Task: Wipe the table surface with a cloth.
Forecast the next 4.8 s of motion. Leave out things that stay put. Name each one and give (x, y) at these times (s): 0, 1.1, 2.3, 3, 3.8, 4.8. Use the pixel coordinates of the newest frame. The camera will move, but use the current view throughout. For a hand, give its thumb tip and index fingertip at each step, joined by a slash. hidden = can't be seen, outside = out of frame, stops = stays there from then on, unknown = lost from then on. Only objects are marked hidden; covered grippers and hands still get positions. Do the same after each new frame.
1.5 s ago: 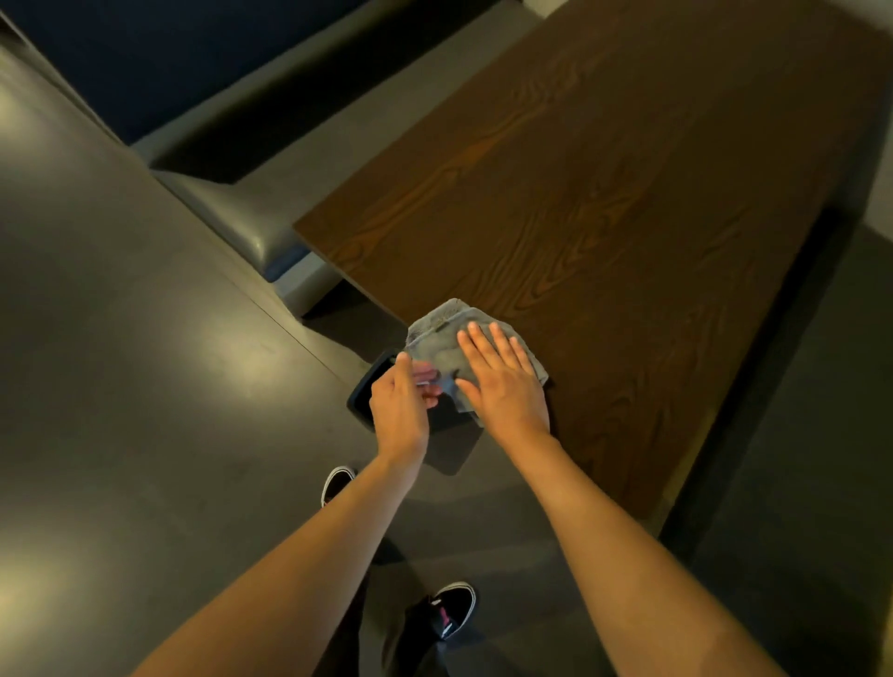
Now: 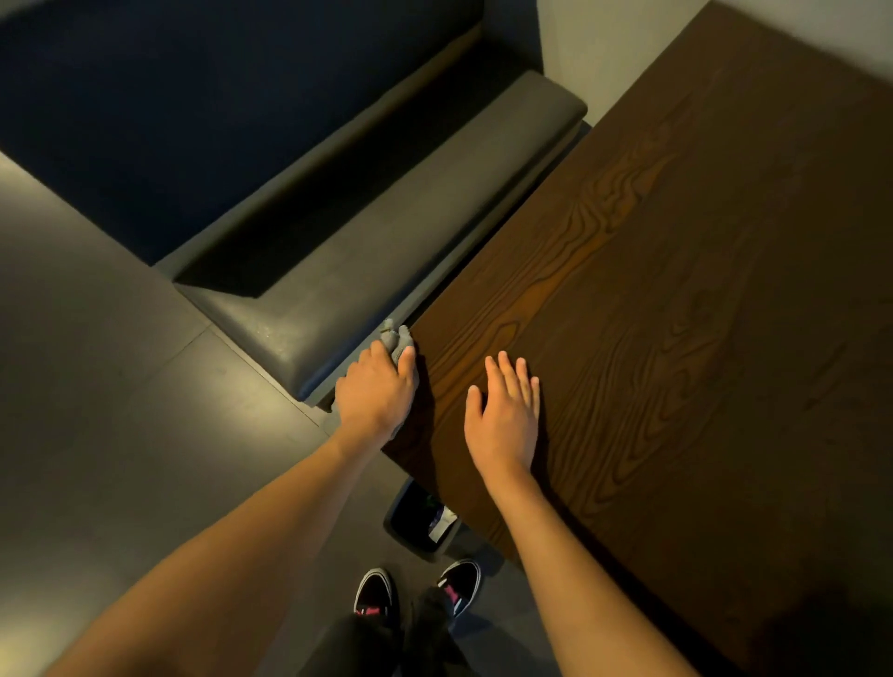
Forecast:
grey cleaning cloth: (384, 360) (528, 203) (544, 188) (407, 344) (230, 519) hidden
left hand: (406, 342)/(390, 360) (529, 200)/(531, 207) (546, 179)/(552, 176) (413, 326)/(423, 335) (254, 463)/(277, 495) unknown
right hand: (478, 384)/(494, 355) (558, 235)/(568, 224) (558, 216)/(555, 183) (426, 371)/(422, 329) (260, 509)/(292, 476) unknown

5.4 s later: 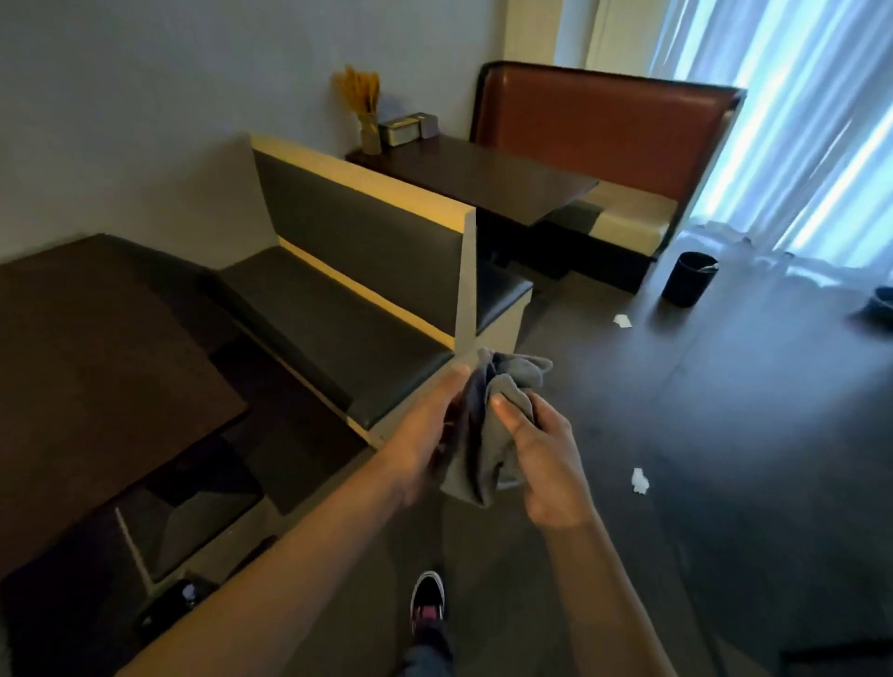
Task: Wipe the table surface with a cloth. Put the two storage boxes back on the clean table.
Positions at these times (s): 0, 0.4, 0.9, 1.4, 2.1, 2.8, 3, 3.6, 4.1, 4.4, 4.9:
grey cleaning cloth: (488, 422) (524, 320) (528, 300) (518, 379) (510, 466) (509, 459) (520, 454) (520, 454) hidden hidden hidden
left hand: (468, 373)/(494, 388) (505, 305)/(509, 309) (508, 287)/(510, 290) (498, 360)/(505, 375) (492, 464)/(495, 470) (498, 450)/(505, 460) (508, 412)/(518, 414) (612, 269)/(627, 276) (817, 199)/(838, 210) outside outside
right hand: (496, 402)/(489, 394) (548, 303)/(548, 299) (541, 295)/(543, 298) (527, 378)/(527, 385) (523, 467)/(521, 464) (519, 451)/(519, 455) (532, 418)/(530, 416) (650, 280)/(647, 274) (873, 225)/(868, 212) outside outside

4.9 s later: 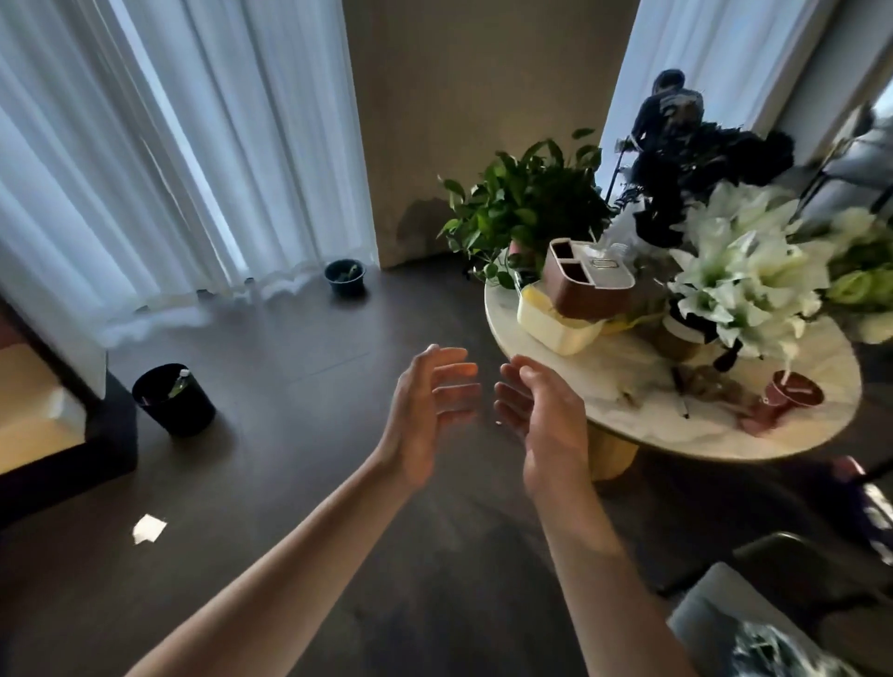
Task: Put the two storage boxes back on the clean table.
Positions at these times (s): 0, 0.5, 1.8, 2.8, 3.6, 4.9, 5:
yellow storage box with white lid: (555, 324) (555, 324) (555, 324) (562, 318) (558, 428) hidden hidden
brown storage box with white lid: (586, 279) (586, 279) (585, 265) (620, 258) (600, 401) hidden hidden
left hand: (435, 351)/(470, 357) (526, 262)/(547, 277) (533, 294)/(525, 310) (539, 292)/(539, 302) (530, 366)/(540, 378) unknown
right hand: (525, 371)/(510, 361) (590, 296)/(580, 296) (584, 273)/(580, 291) (627, 278)/(623, 285) (548, 438)/(566, 441) unknown

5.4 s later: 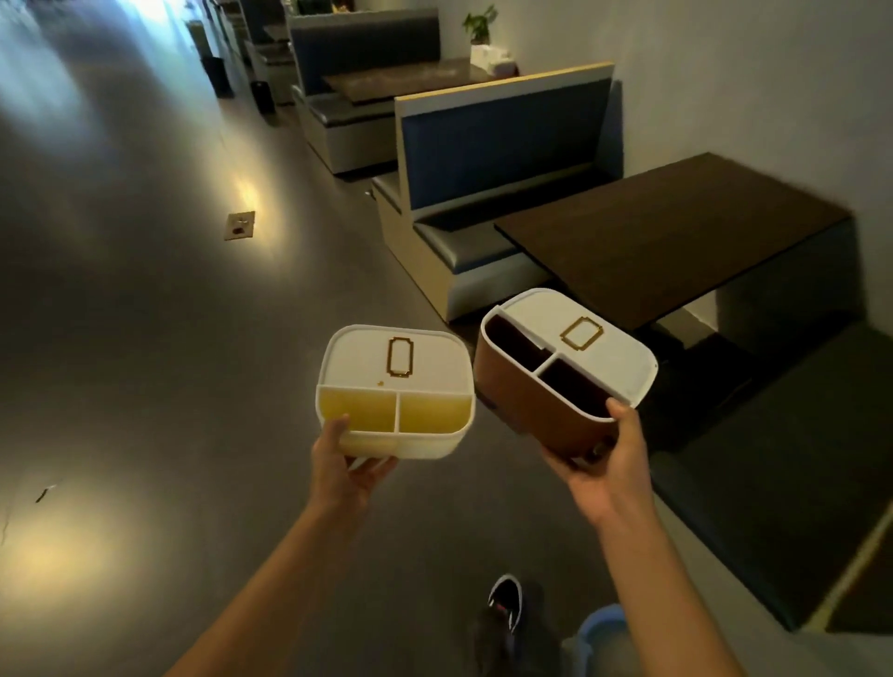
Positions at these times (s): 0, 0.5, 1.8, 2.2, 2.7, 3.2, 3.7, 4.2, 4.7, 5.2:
yellow storage box with white lid: (396, 391) (540, 244) (661, 169) (687, 171) (707, 160) (740, 163) (742, 169) (751, 165) (760, 158) (764, 152)
brown storage box with white lid: (564, 370) (665, 260) (732, 200) (739, 193) (766, 178) (807, 179) (812, 190) stops
left hand: (353, 416)/(356, 402) (512, 251)/(501, 257) (651, 174)/(639, 183) (683, 176)/(670, 182) (700, 164)/(687, 173) (731, 163)/(720, 172) (732, 157)/(720, 173) (756, 156)/(728, 172) (771, 160)/(749, 161) (775, 152)/(751, 156)
right hand: (601, 401)/(599, 402) (697, 255)/(694, 263) (722, 181)/(722, 210) (746, 179)/(742, 202) (775, 164)/(768, 184) (820, 167)/(816, 179) (830, 182)/(825, 187) (837, 182)/(830, 200) (822, 179)/(816, 198) (812, 175)/(801, 193)

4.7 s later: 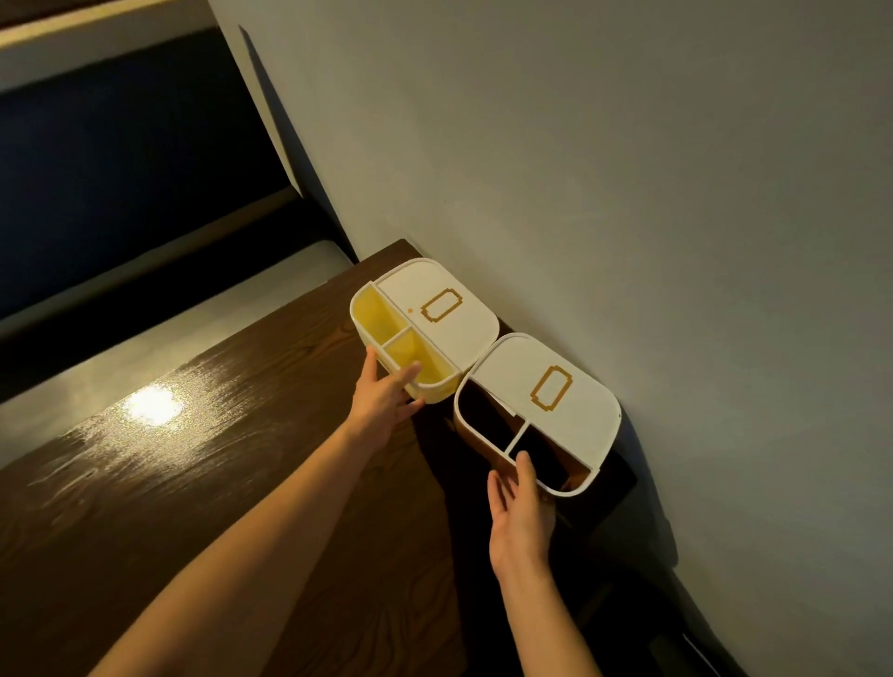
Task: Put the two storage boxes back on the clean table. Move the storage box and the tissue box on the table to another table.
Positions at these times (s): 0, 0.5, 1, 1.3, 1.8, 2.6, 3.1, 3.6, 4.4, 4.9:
yellow storage box with white lid: (423, 328) (438, 305) (438, 304) (438, 304) (438, 304) hidden hidden hidden hidden hidden
brown storage box with white lid: (536, 413) (533, 398) (529, 388) (529, 388) (529, 388) hidden hidden hidden hidden hidden
left hand: (422, 367)/(392, 342) (434, 337)/(407, 319) (402, 369)/(407, 371) (209, 453)/(239, 422) outside unknown
right hand: (519, 456)/(528, 471) (503, 434)/(499, 449) (474, 441)/(466, 449) (328, 457)/(327, 447) outside unknown

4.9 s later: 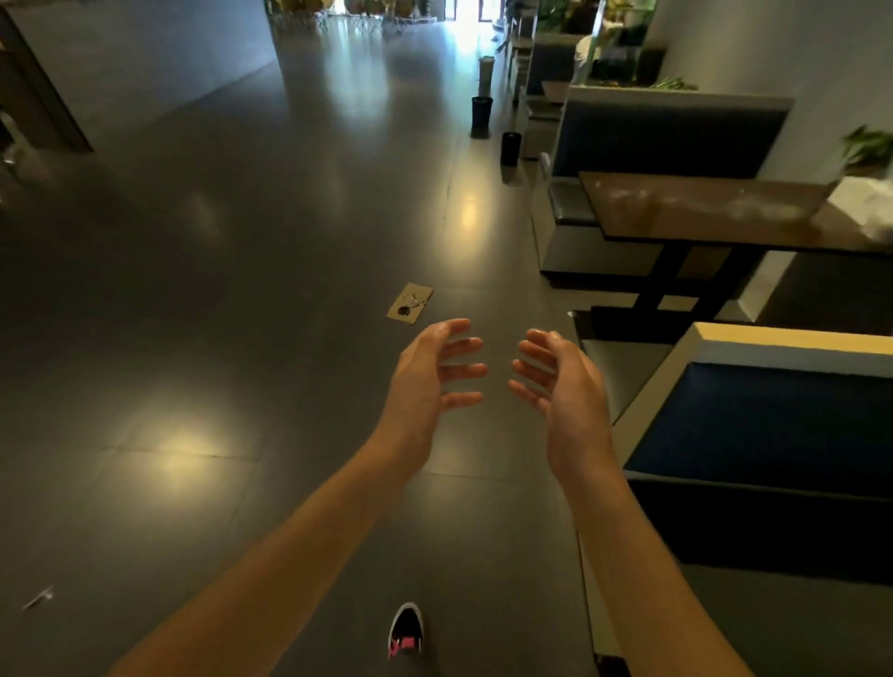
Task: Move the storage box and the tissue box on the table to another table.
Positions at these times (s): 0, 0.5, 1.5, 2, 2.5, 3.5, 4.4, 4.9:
oval grey-white tissue box: (880, 223) (880, 223) (880, 223) (880, 223) (880, 223) (880, 223) outside outside
left hand: (440, 325)/(473, 325) (521, 187)/(543, 196) (633, 115)/(644, 121) (656, 96)/(666, 104) (706, 104)/(715, 109) (822, 142)/(831, 148) outside outside
right hand: (554, 335)/(528, 331) (593, 212)/(579, 208) (672, 130)/(665, 129) (689, 109)/(683, 110) (733, 116)/(728, 118) (860, 154)/(852, 159) outside outside

